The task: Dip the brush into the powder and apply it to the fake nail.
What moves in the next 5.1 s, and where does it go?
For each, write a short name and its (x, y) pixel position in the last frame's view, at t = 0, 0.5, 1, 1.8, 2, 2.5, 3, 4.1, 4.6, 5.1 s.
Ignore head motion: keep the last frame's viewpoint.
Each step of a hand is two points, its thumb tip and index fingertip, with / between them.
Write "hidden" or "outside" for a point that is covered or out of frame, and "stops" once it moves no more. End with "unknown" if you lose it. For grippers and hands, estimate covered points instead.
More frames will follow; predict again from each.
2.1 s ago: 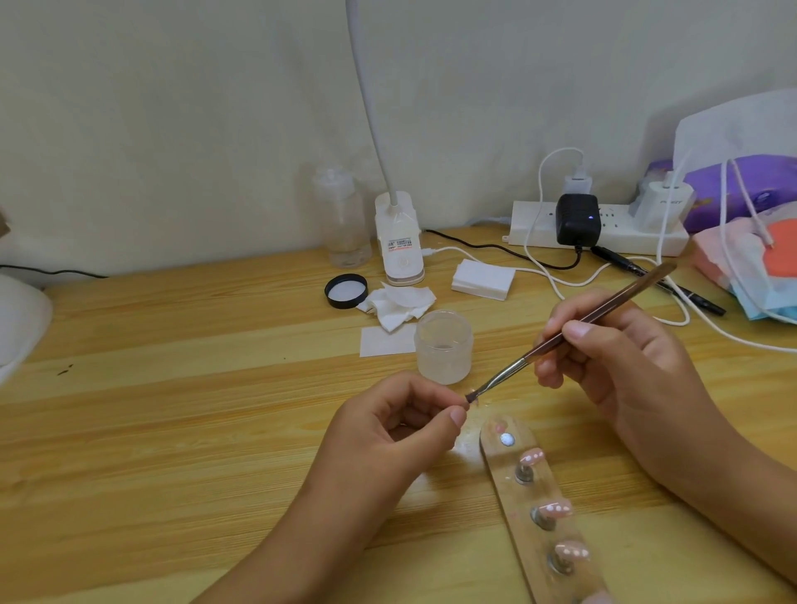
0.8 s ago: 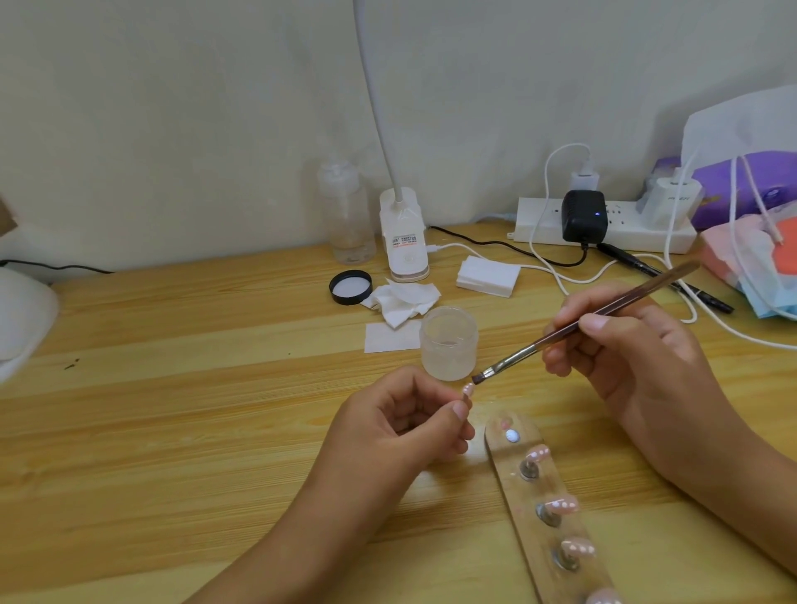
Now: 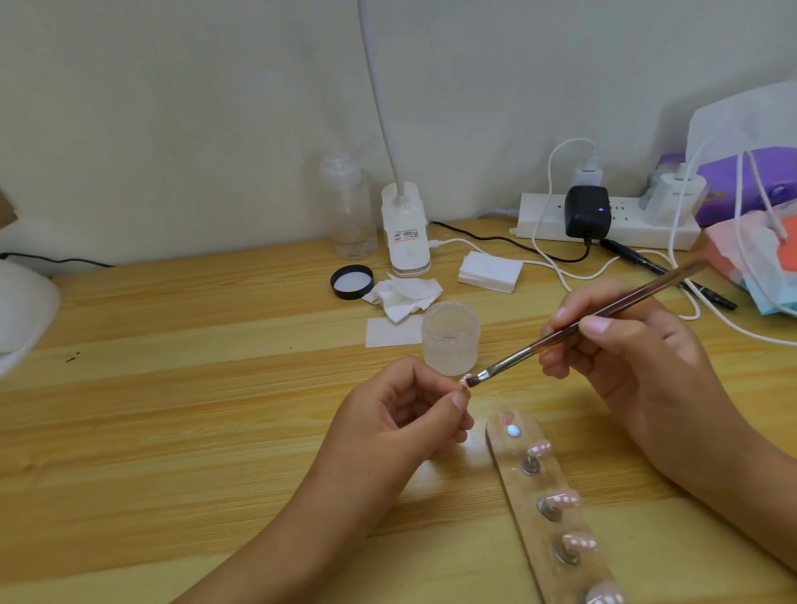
brown-handled nail brush: (585, 323) (591, 326) (581, 308) (591, 309) (581, 318) (575, 319) (583, 310) (582, 307) (595, 300) (600, 296)
pink dotted fake nail on a metal peg: (466, 381) (465, 382) (474, 385) (484, 394) (482, 397) (481, 394) (476, 382) (467, 380) (513, 403) (518, 415)
left hand: (465, 400)/(472, 408) (462, 401)/(471, 399) (469, 403)/(478, 393) (468, 403)/(479, 402) (470, 404)/(479, 404) (472, 405)/(482, 401) (465, 403)/(476, 407) (465, 405)/(471, 385) (526, 414)/(522, 408) (526, 441)/(524, 423)
right hand: (586, 325)/(559, 321) (582, 331)/(555, 327) (576, 311)/(559, 310) (577, 311)/(577, 302) (566, 319)/(568, 314) (561, 319)/(564, 316) (566, 313)/(569, 306) (574, 312)/(568, 303) (590, 297)/(579, 294) (604, 297)/(589, 289)

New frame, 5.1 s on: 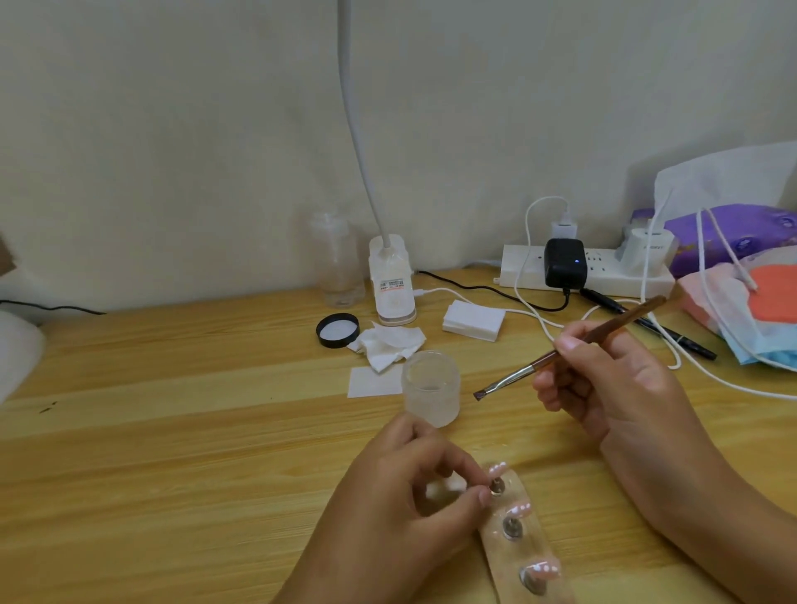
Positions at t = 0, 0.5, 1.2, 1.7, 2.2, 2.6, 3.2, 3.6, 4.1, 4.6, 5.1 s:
brown-handled nail brush: (570, 347) (572, 345) (582, 340) (588, 350) (537, 376) (593, 343) (562, 355) (555, 368) (567, 361) (560, 369) (565, 365)
pink dotted fake nail on a metal peg: (518, 512) (505, 485) (389, 380) (386, 379) (412, 396) (402, 390) (453, 433) stops
small frosted jar: (431, 389) (431, 389) (431, 389) (436, 390) (453, 394) (435, 387) stops
left hand: (505, 500)/(502, 481) (541, 527)/(512, 510) (412, 401)/(401, 394) (406, 395)/(407, 397) (414, 417)/(420, 412) (408, 410)/(414, 410) (454, 461)/(458, 445) (456, 463)/(459, 455) (458, 460)/(459, 456) (462, 459)/(455, 455) (452, 452)/(456, 446)
right hand: (574, 349)/(560, 341) (571, 345)/(563, 337) (582, 349)/(538, 340) (552, 355)/(533, 348) (504, 391)/(488, 387) (564, 346)/(548, 351) (556, 352)/(546, 350) (546, 364)/(538, 367) (564, 360)/(547, 362) (554, 371)/(536, 370) (555, 365)/(548, 371)

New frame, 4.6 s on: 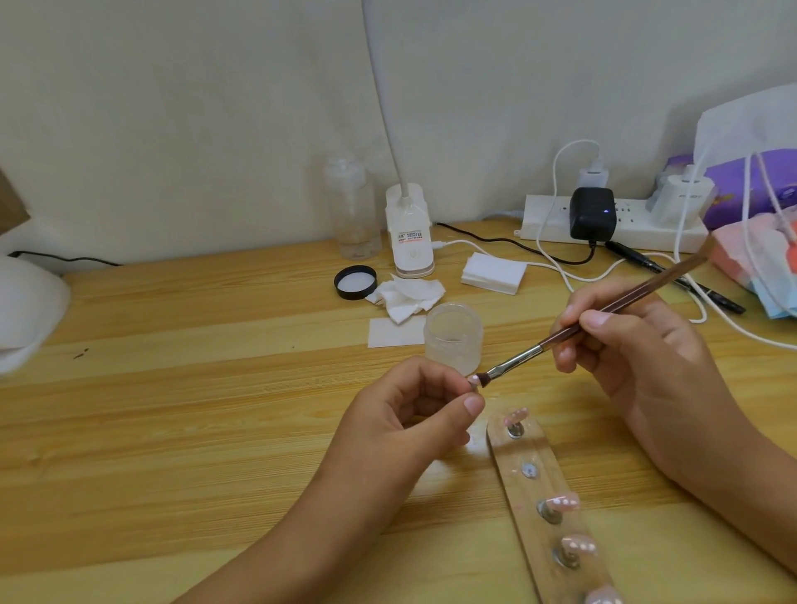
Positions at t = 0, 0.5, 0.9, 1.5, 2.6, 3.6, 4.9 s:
brown-handled nail brush: (592, 319) (596, 315) (590, 319) (593, 317) (578, 316) (571, 318) (583, 314)
pink dotted fake nail on a metal peg: (474, 381) (475, 378) (484, 391) (486, 401) (493, 395) (496, 406) (487, 399)
left hand: (489, 404)/(481, 400) (478, 397)/(482, 392) (480, 403)/(490, 404) (480, 407)/(492, 410) (487, 411)/(492, 407) (488, 414)/(491, 414) (492, 418)/(490, 415)
right hand: (585, 321)/(566, 320) (584, 316)/(578, 321) (584, 317)/(575, 322) (585, 315)/(577, 318) (574, 306)/(563, 316) stops

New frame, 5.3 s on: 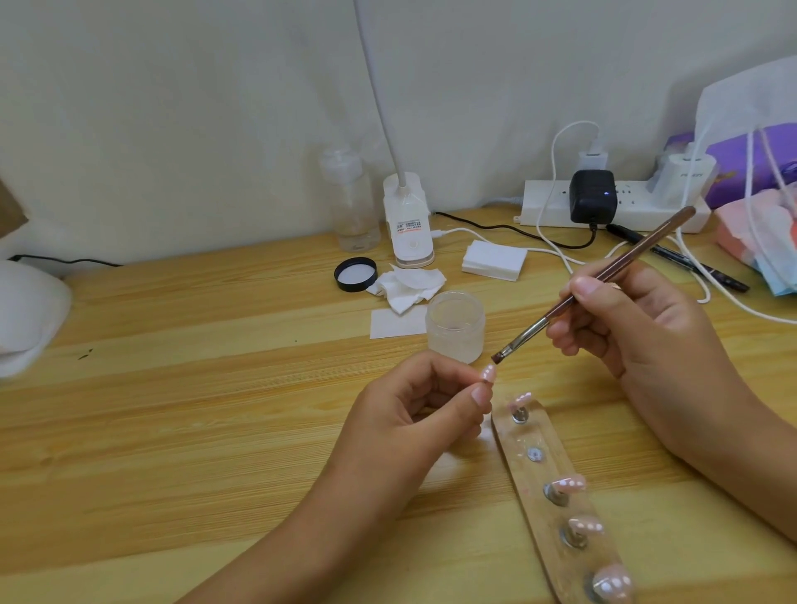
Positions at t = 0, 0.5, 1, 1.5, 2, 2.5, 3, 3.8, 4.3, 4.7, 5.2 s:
brown-handled nail brush: (593, 285) (594, 283) (593, 284) (586, 289) (589, 287) (612, 270) (600, 277) (626, 269) (610, 283) (603, 304) (574, 306)
pink dotted fake nail on a metal peg: (488, 374) (498, 386) (547, 437) (543, 438) (536, 439) stops
pink dotted fake nail on a metal peg: (568, 484) (568, 484) (568, 484) (568, 484) (560, 482) (557, 481) (557, 480) (450, 362) (414, 319) (438, 332) (451, 344)
small frosted jar: (456, 328) (456, 328) (456, 328) (456, 328) (456, 328) (456, 328) (456, 328) (456, 328) (454, 327) (474, 323) (477, 324)
left hand: (491, 397)/(493, 390) (505, 408)/(500, 401) (541, 448)/(545, 445) (561, 460)/(572, 430) (565, 510)/(557, 502) (552, 498)/(556, 467) (581, 516)/(556, 460) (478, 393)/(472, 377) (423, 337)/(435, 329) (441, 354)/(456, 352) (445, 361)/(465, 361)
right hand: (587, 285)/(566, 285) (579, 272)/(575, 283) (579, 272)/(571, 284) (570, 278)/(565, 284) (574, 276)/(565, 283) (591, 261)/(581, 264) (577, 270)/(568, 273) (584, 282)/(571, 270) (578, 293)/(547, 273) (573, 310)/(539, 309) (554, 312)/(520, 322)

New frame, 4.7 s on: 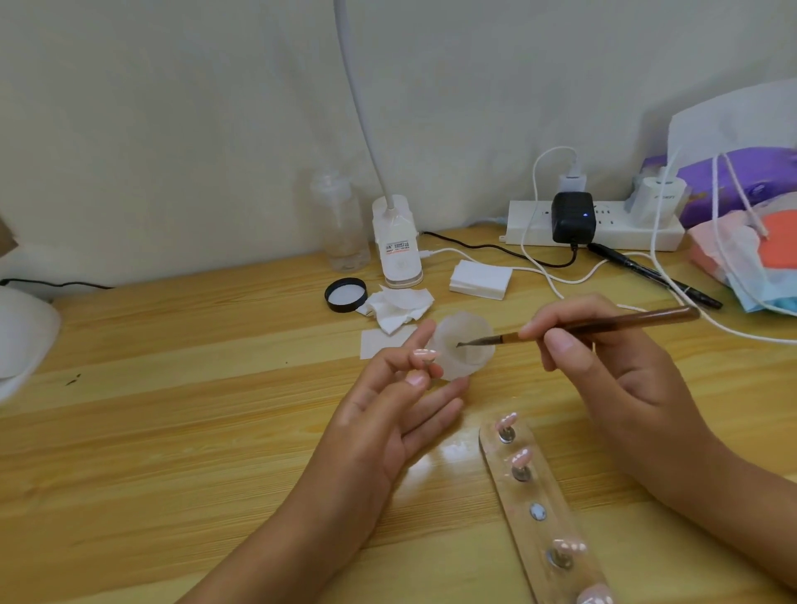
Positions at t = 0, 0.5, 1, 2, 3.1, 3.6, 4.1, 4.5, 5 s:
brown-handled nail brush: (579, 328) (554, 329) (596, 313) (579, 308) (577, 318) (570, 326) (585, 331) (574, 330) (578, 317)
pink dotted fake nail on a metal peg: (423, 356) (437, 367) (422, 359) (472, 384) (459, 398) (470, 395) (466, 388) (468, 394) (473, 401)
left hand: (428, 377)/(441, 375) (432, 384)/(450, 384) (425, 379)/(441, 372) (472, 417)/(480, 406) (479, 422)/(476, 405) (478, 417)/(484, 404) (473, 416)/(471, 412) (492, 422)/(472, 418) (485, 424)/(471, 419)
right hand: (551, 334)/(520, 332) (535, 334)/(504, 344) (582, 317)/(550, 327) (581, 297)/(565, 305) (574, 309)/(561, 319) (560, 314)/(552, 329) (581, 316)/(574, 332) (578, 325)/(564, 334) (568, 318)/(555, 317)

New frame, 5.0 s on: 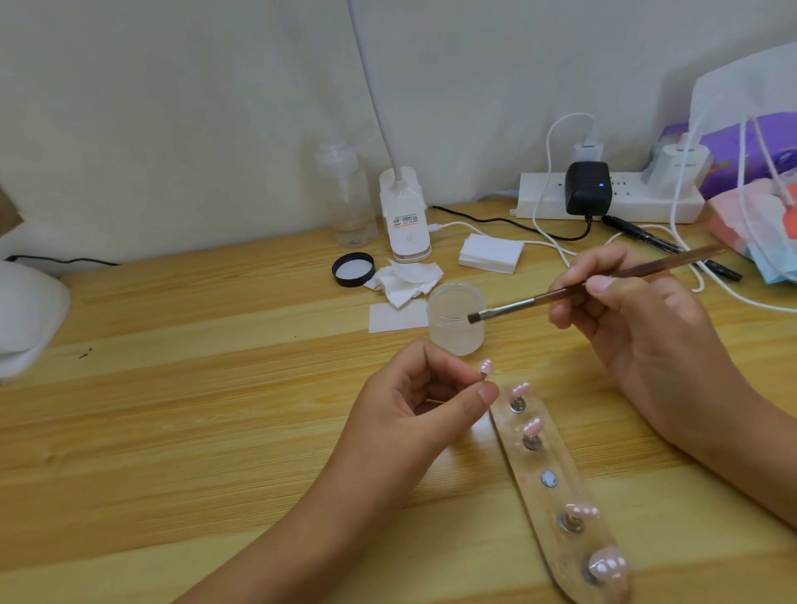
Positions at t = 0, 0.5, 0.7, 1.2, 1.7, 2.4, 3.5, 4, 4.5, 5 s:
brown-handled nail brush: (595, 284) (579, 278) (588, 290) (593, 287) (597, 285) (597, 275) (578, 282) (580, 287) hidden hidden
pink dotted fake nail on a metal peg: (486, 369) (490, 361) (494, 368) (500, 379) (500, 377) (494, 367) (497, 374) (495, 378) hidden hidden
left hand: (498, 392)/(484, 386) (490, 383)/(501, 374) (493, 390)/(496, 386) (496, 395)/(492, 399) (498, 400)/(492, 399) (496, 401)/(493, 385) (503, 411)/(498, 389) (518, 412)/(488, 395) unknown
right hand: (585, 286)/(572, 285) (571, 280)/(562, 275) (576, 290)/(568, 293) (575, 292)/(570, 295) (582, 292)/(579, 291) (581, 278)/(560, 282) (568, 280)/(550, 283) (558, 285)/(549, 288) unknown

